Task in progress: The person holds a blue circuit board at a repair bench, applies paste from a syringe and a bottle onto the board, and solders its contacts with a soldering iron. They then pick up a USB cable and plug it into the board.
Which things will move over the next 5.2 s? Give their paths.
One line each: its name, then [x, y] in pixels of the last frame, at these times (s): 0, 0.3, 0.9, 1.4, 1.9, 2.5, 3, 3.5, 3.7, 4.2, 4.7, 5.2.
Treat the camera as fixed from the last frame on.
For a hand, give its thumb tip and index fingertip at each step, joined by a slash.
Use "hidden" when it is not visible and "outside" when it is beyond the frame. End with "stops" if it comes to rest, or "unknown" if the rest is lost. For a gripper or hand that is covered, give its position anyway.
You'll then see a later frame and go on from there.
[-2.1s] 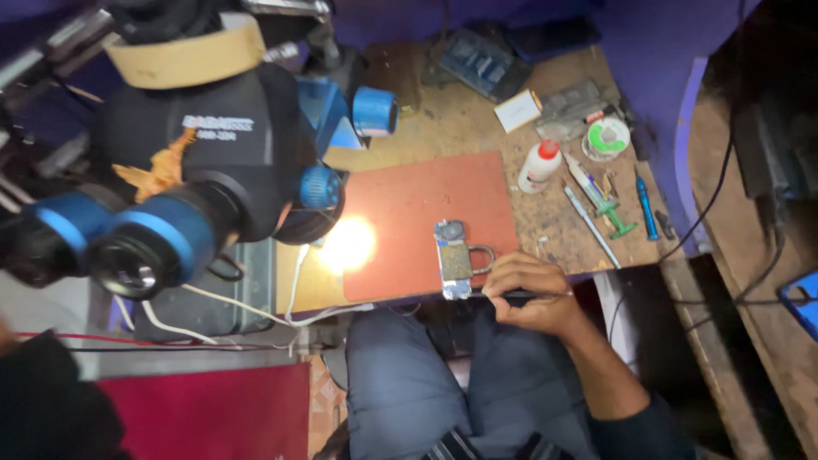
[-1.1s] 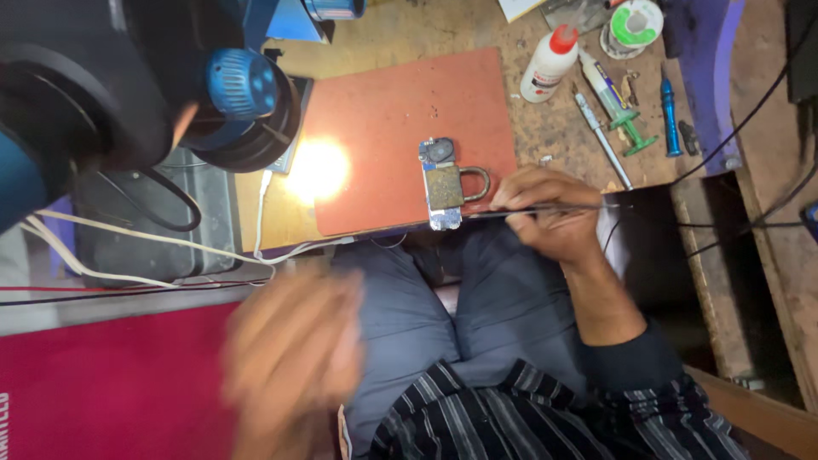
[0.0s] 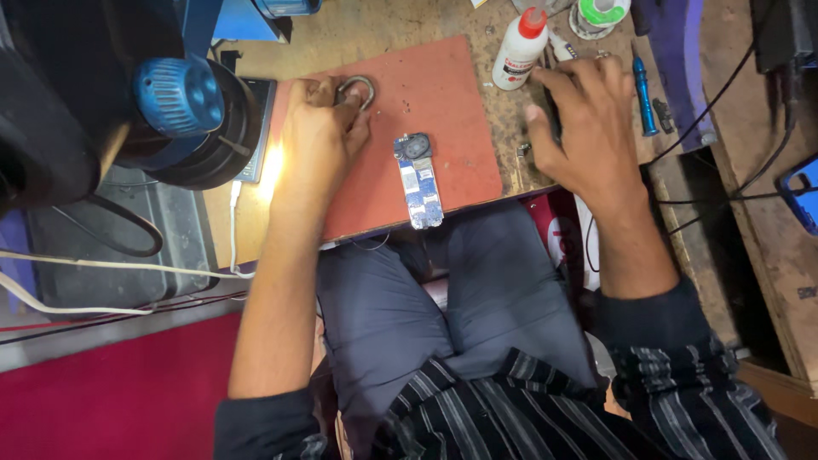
blue circuit board: [418, 181] [416, 185] [414, 175] [438, 196] [456, 199] [427, 173] [411, 175] stops
dark metal tweezers: [552, 112] [544, 97] [544, 97] [544, 97] [544, 97] [544, 97] [553, 155] [489, 174] [474, 171] [464, 175] stops
flux paste syringe with green plunger: [565, 54] [565, 54] [593, 83] [656, 79] [676, 136] [578, 75] [534, 68] stops
left hand: [366, 116]/[363, 86] [386, 181]/[422, 150] [411, 189]/[412, 171] [438, 201]/[433, 183] [458, 206]/[452, 186] [432, 178]/[429, 154] [412, 183]/[409, 153] stops
right hand: [538, 114]/[543, 79] [520, 94]/[544, 56] [601, 104]/[619, 81] [661, 118]/[669, 99] [676, 164]/[702, 157] [546, 125]/[564, 120] [537, 141]/[551, 140] [473, 182]/[477, 168] [460, 177]/[469, 163] [452, 174]/[464, 169] stops

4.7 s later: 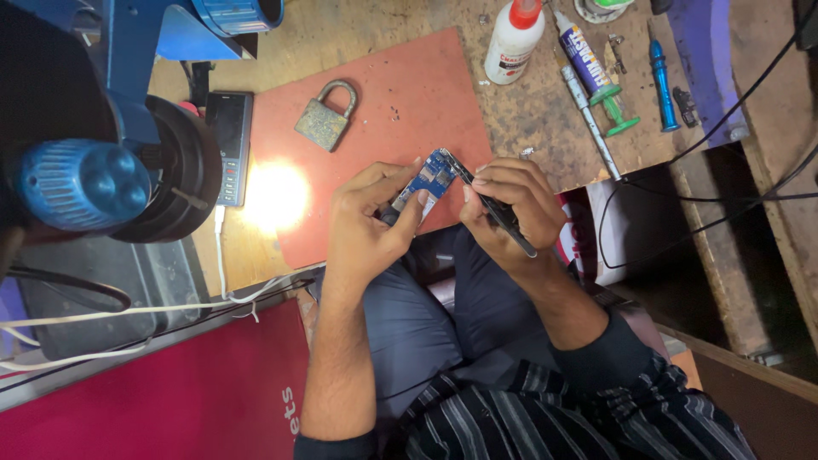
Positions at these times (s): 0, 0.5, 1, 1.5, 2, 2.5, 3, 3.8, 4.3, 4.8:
dark metal tweezers: [492, 206] [494, 208] [497, 209] [495, 213] [492, 214] [490, 214] [489, 214] [492, 211] [514, 208] [533, 194]
right hand: [467, 184]/[482, 180] [469, 188]/[484, 184] [472, 187]/[487, 184] [473, 190]/[486, 186] [471, 191]/[483, 187] [469, 191]/[483, 188] [467, 189]/[481, 186] [471, 187]/[485, 184] [491, 189]/[509, 183] [516, 179]/[535, 171]

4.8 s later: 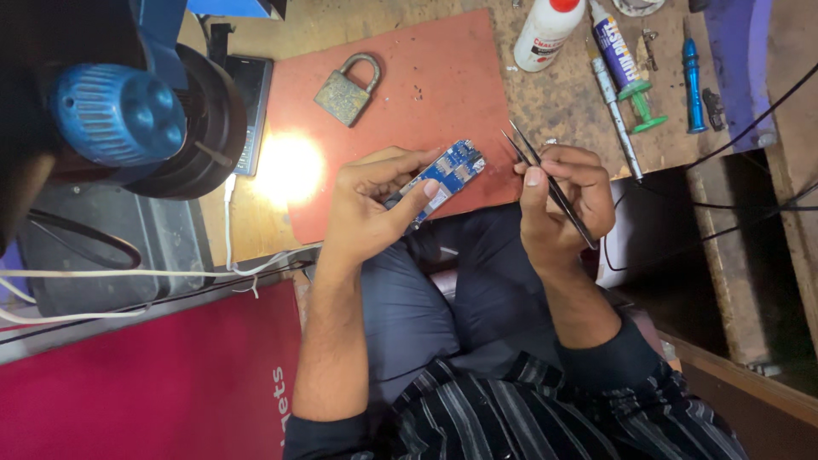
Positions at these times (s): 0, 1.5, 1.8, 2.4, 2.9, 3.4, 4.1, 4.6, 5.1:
blue circuit board: [438, 183] [439, 171] [437, 173] [437, 172] [437, 173] [438, 173] [420, 167] [411, 159] [419, 166]
dark metal tweezers: [551, 184] [563, 109] stops
flux paste syringe with green plunger: [622, 65] [578, 170] [528, 198] [529, 198] [528, 200] [523, 198] [637, 132] [612, 46] [612, 46]
left hand: [433, 185]/[436, 154] [438, 179]/[438, 150] [437, 178]/[438, 149] [437, 179]/[437, 150] [436, 179]/[437, 149] [436, 178]/[438, 148] [424, 165]/[408, 119] [424, 169]/[373, 118] [411, 185]/[413, 144]
right hand: [532, 169]/[551, 162] [583, 192]/[608, 182] [537, 218]/[563, 210] [534, 218]/[558, 214] [536, 220]/[560, 215] [528, 219]/[547, 216] [633, 170]/[644, 166] outside outside

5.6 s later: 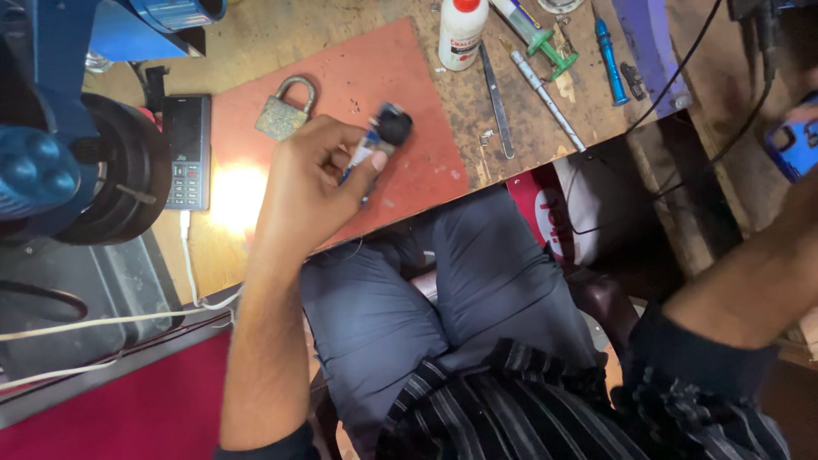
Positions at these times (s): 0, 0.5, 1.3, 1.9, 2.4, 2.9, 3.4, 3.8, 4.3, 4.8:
blue circuit board: [374, 151] [378, 152] [388, 156] [400, 140] [416, 146] [424, 146] [412, 147] [411, 148] [417, 149] [419, 149]
black soldering iron: hidden [763, 212] [754, 207] [609, 246] [494, 241] [492, 245] [494, 243] [483, 245] [466, 250] [465, 250]
left hand: [377, 161]/[372, 148] [372, 150]/[366, 127] [373, 153]/[367, 121] [387, 146]/[392, 122] [400, 154]/[404, 136] [405, 155]/[408, 130] [400, 156]/[408, 135] [394, 153]/[398, 112] [396, 155]/[406, 121] [398, 153]/[408, 120]
right hand: [780, 108]/[776, 102] [746, 155]/[737, 138] [720, 150]/[721, 145] [549, 204]/[555, 179] [438, 225]/[431, 208] [437, 224]/[431, 205] [442, 225]/[439, 212] [432, 228]/[427, 212] [422, 231]/[414, 214] [421, 228]/[413, 211]

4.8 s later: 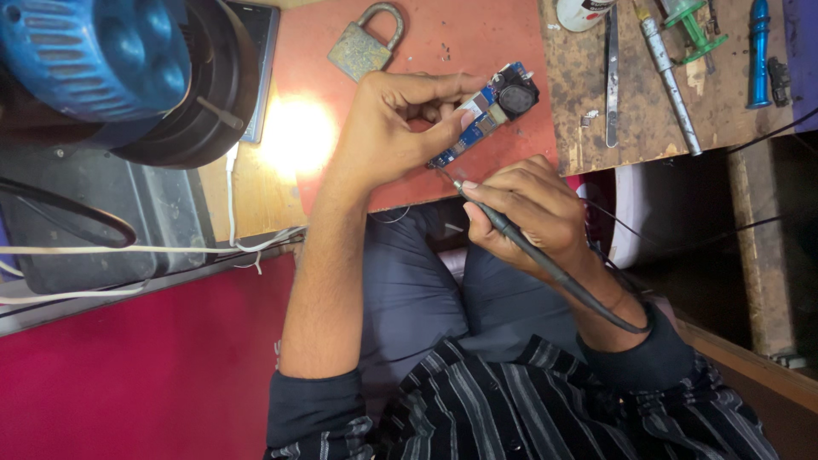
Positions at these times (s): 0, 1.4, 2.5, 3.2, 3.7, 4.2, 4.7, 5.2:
blue circuit board: [483, 116] [485, 117] [486, 118] [488, 120] [488, 120] [490, 120] [489, 120] [454, 89]
black soldering iron: [516, 236] [513, 244] [512, 244] [510, 246] [510, 246] [510, 247] [508, 248] [559, 253]
left hand: [459, 116]/[479, 80] [461, 118]/[481, 83] [468, 120]/[485, 82] [470, 121]/[487, 84] [471, 121]/[488, 84] [472, 123]/[488, 87] [469, 121]/[487, 86] [444, 95]/[420, 12]
right hand: [471, 204]/[469, 185] [471, 208]/[471, 190] [468, 208]/[468, 190] [469, 211]/[471, 192] [467, 210]/[470, 193] [468, 210]/[471, 192] [467, 211]/[469, 193] [521, 209]/[531, 192]

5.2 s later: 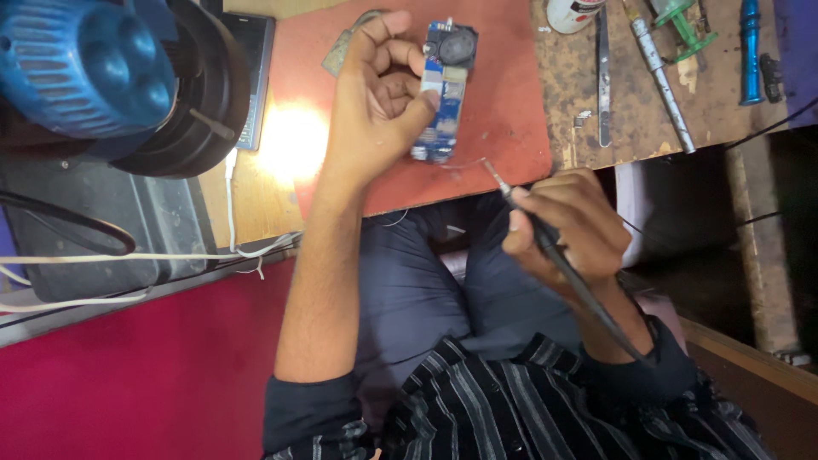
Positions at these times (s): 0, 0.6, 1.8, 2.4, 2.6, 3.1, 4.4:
blue circuit board: [444, 92] [389, 142] [398, 179] stops
black soldering iron: [552, 250] [609, 214] [485, 233] [486, 232] [481, 235] stops
left hand: [434, 98]/[407, 18] [393, 142]/[357, 108] [400, 188]/[380, 173] stops
right hand: [513, 208]/[522, 191] [557, 173]/[553, 157] [459, 194]/[463, 176] [455, 192]/[459, 174] stops

